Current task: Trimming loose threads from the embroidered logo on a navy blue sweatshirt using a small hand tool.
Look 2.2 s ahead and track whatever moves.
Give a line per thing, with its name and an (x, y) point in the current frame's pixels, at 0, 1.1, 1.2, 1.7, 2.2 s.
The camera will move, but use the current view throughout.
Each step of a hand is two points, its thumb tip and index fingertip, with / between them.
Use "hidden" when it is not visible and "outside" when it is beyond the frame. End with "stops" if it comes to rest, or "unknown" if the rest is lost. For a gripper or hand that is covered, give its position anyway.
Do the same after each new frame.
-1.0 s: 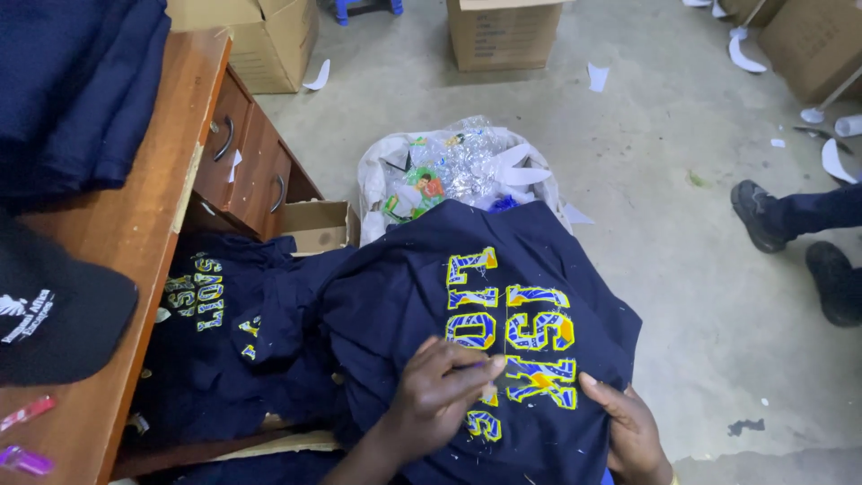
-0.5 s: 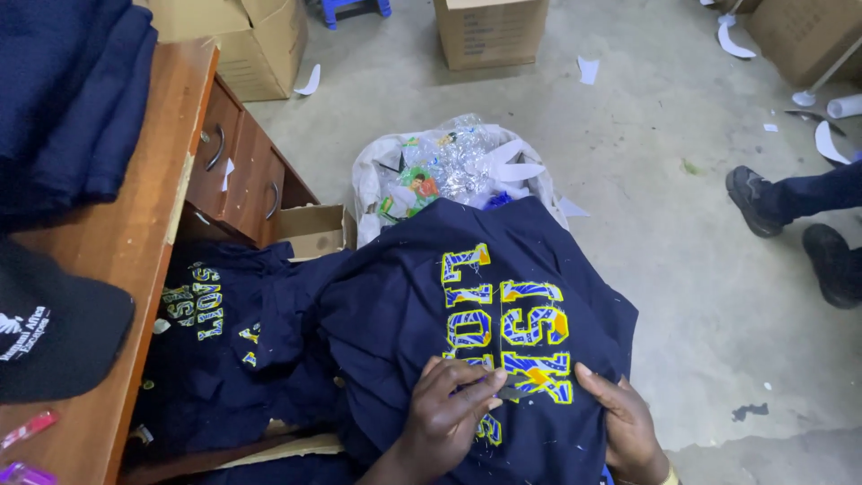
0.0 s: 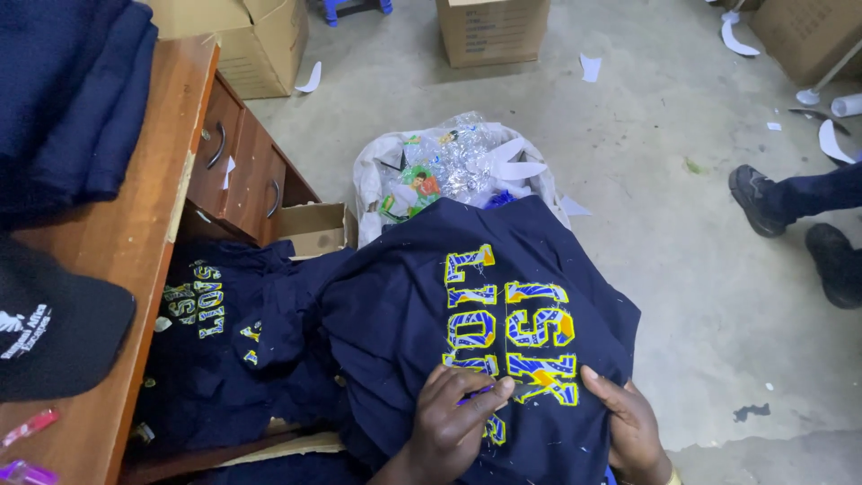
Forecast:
small metal thread snips: (519, 391) (530, 410) (531, 411) (533, 394) (543, 398)
left hand: (498, 392)/(507, 380) (513, 414)/(518, 400) (515, 413)/(523, 401) (511, 389)/(532, 380) (513, 385)/(541, 387)
right hand: (586, 367)/(573, 344) (568, 376)/(565, 338) (566, 378)/(560, 343) (563, 384)/(550, 349) (566, 382)/(550, 352)

